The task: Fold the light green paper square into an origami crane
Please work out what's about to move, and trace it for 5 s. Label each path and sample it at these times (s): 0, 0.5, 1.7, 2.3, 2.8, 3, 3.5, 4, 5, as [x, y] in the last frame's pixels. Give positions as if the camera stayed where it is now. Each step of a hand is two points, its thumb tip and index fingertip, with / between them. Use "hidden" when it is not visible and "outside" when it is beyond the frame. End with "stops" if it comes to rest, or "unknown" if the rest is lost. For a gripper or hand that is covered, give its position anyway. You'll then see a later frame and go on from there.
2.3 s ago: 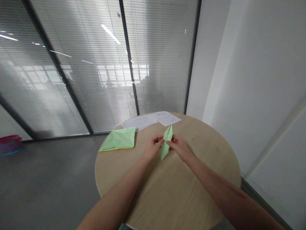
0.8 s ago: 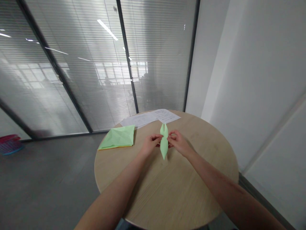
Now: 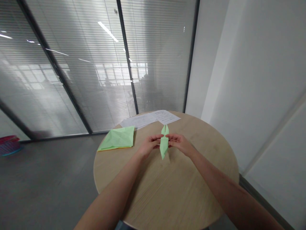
light green origami paper crane: [164, 141] [165, 142] [165, 139] [163, 140] [164, 138] [165, 134] [165, 134] [165, 137] [164, 139]
left hand: [164, 141]/[166, 137] [164, 139]/[165, 141] [165, 138]/[165, 141] [162, 138]/[161, 136] [163, 141]/[165, 138] [164, 141]/[164, 141] [164, 139]/[162, 135] [165, 139]/[164, 142] [163, 139]/[161, 142]
right hand: [167, 143]/[165, 138] [166, 139]/[165, 139] [165, 141]/[164, 139] [166, 140]/[164, 139] [166, 141]/[164, 138] [166, 140]/[165, 140] [165, 141]/[166, 135] [164, 142]/[165, 145] [164, 140]/[164, 144]

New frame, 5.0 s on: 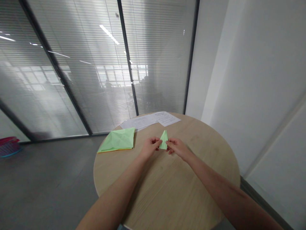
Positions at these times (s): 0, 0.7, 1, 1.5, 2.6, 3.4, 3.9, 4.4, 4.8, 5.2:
right hand: [165, 142]/[164, 146] [165, 143]/[165, 147] [165, 142]/[165, 144] [166, 143]/[165, 138] [167, 139]/[164, 136] [167, 141]/[165, 135] [167, 142]/[166, 138] [165, 145]/[163, 141] stops

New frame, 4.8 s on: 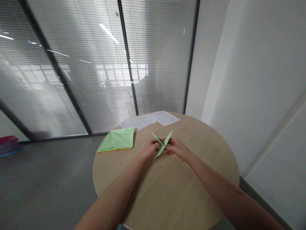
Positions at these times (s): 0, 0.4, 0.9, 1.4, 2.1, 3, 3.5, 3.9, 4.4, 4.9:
light green origami paper crane: [163, 144] [163, 142] [161, 137] [162, 139] [164, 138] [165, 137] [167, 138] [167, 137] [166, 137] [164, 137]
left hand: [163, 145]/[166, 142] [163, 143]/[165, 143] [164, 143]/[163, 142] [166, 146]/[165, 142] [166, 144]/[164, 144] [164, 142]/[165, 142] [162, 144]/[166, 142] [161, 143]/[165, 142] [163, 141]/[161, 137] [165, 143]/[164, 140]
right hand: [164, 147]/[161, 142] [164, 146]/[162, 142] [165, 144]/[164, 141] [165, 143]/[163, 141] [166, 142]/[169, 139] [164, 143]/[164, 142] [164, 144]/[164, 139] [165, 143]/[164, 139] [164, 145]/[164, 141] [164, 143]/[167, 139]

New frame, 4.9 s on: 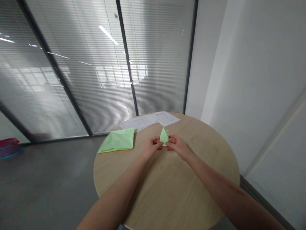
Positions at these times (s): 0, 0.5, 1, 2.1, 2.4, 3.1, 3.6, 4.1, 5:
light green origami paper crane: [164, 137] [164, 137] [163, 136] [164, 139] [164, 142] stops
left hand: [166, 143]/[165, 140] [164, 141]/[161, 137] [163, 140]/[160, 135] [163, 143]/[162, 143] [165, 145]/[164, 145] [165, 142]/[165, 142] [165, 142]/[162, 139] [164, 140]/[163, 142] [162, 141]/[161, 137]
right hand: [164, 144]/[167, 139] [165, 143]/[170, 141] [166, 142]/[169, 138] [166, 142]/[168, 140] [165, 143]/[166, 137] [165, 144]/[169, 141] [166, 143]/[168, 138] [169, 144]/[165, 143] [163, 147]/[163, 145]

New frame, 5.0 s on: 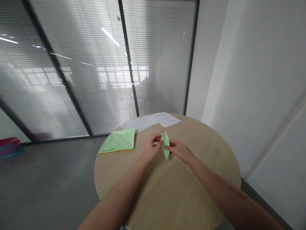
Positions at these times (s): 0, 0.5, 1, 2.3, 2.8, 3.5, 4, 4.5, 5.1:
left hand: [163, 142]/[162, 138] [162, 138]/[159, 135] [160, 137]/[158, 133] [161, 139]/[158, 137] [165, 141]/[164, 142] [166, 144]/[164, 145] [163, 140]/[161, 141] stops

